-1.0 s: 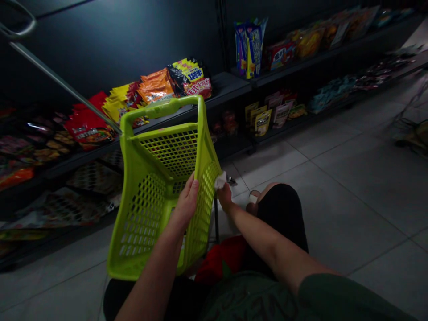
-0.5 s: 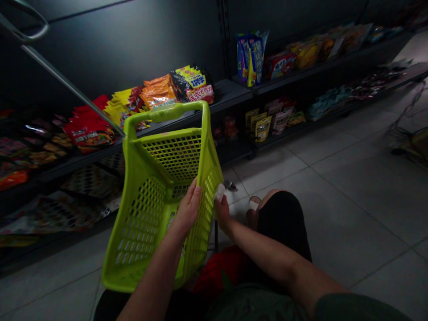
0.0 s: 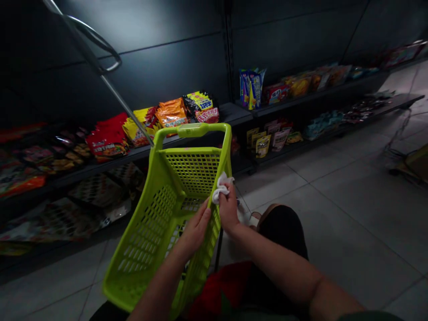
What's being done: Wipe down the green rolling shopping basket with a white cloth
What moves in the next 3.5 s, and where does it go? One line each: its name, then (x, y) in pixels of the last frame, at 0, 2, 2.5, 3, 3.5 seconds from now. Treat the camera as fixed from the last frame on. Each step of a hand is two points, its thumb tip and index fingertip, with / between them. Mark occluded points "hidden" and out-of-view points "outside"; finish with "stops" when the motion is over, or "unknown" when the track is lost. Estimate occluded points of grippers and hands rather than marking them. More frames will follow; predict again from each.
green rolling shopping basket: (174, 218) (166, 207) (158, 206) (154, 205) (143, 217)
white cloth: (222, 186) (219, 229) (212, 237) (219, 209) (220, 172)
left hand: (209, 208)/(211, 198) (194, 198)/(195, 203) (180, 202)/(181, 208) (177, 204)/(178, 210) (175, 216)/(174, 225)
right hand: (220, 198)/(219, 192) (219, 228)/(220, 213) (212, 233)/(213, 220) (217, 216)/(217, 202) (229, 178)/(220, 179)

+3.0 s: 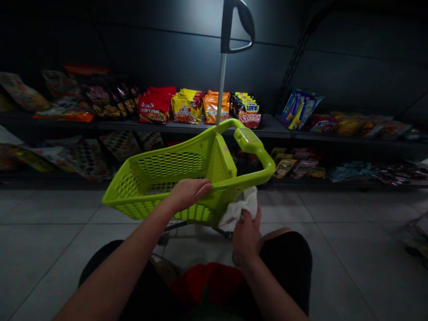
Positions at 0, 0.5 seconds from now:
green rolling shopping basket: (189, 178) (180, 184)
white cloth: (241, 207) (271, 174)
left hand: (211, 186)/(205, 191) (208, 196)/(200, 203)
right hand: (238, 213)/(241, 200) (279, 183)/(269, 180)

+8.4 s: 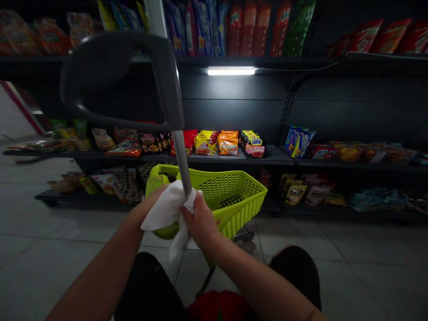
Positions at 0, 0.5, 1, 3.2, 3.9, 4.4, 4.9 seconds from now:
green rolling shopping basket: hidden (214, 203) (217, 196) (224, 187) stops
white cloth: (171, 211) (238, 202) (259, 199) (195, 209) (205, 216) hidden hidden
right hand: (182, 210)/(185, 195) (237, 210)/(234, 205) (261, 202)/(258, 199) (196, 219)/(192, 211) (210, 228)/(206, 217) unknown

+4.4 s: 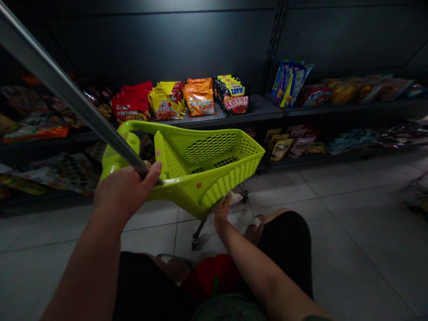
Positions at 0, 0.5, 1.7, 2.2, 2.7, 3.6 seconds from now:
white cloth: hidden hidden hidden hidden (202, 202) (189, 177)
left hand: (158, 166)/(150, 179) (158, 166)/(150, 177) (157, 166)/(149, 174) (157, 166)/(149, 176) (142, 171)/(83, 134) (180, 177)/(170, 181)

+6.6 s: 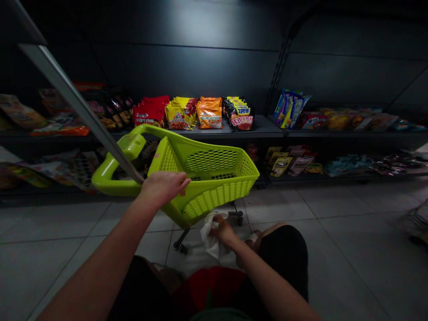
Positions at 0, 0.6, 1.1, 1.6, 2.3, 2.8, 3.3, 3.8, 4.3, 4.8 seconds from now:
white cloth: (213, 235) (219, 237) (204, 226) (243, 198) (234, 199) (236, 195) (237, 190) (218, 199) (196, 210) (223, 202)
left hand: (188, 179)/(184, 179) (216, 243)/(217, 221) (203, 215)/(205, 210) (189, 180)/(186, 179) (196, 179)/(187, 182) (201, 179)/(193, 182) stops
right hand: (210, 230)/(211, 220) (222, 221)/(217, 214) (208, 241)/(206, 218) (250, 194)/(248, 187) (237, 196)/(242, 195) unknown

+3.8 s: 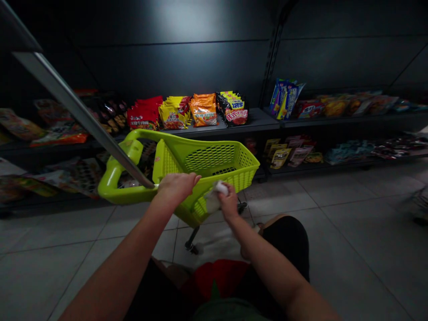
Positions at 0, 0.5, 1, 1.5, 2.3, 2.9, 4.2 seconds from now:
green rolling shopping basket: (190, 175) (188, 174) (187, 174) (184, 175) (187, 173) (185, 174) (180, 207)
white cloth: (216, 194) (195, 207) (221, 197) (249, 186) (200, 220) (201, 179) (239, 209)
left hand: (198, 178)/(191, 181) (196, 178)/(189, 181) (198, 178)/(190, 182) (194, 179)/(185, 182) (194, 179)/(186, 182) (186, 181)/(180, 184) (148, 191)/(148, 197)
right hand: (220, 193)/(223, 185) (200, 213)/(198, 205) (208, 208)/(212, 202) (244, 188)/(250, 185) (196, 218)/(202, 217) (206, 191)/(197, 182) (245, 215)/(233, 208)

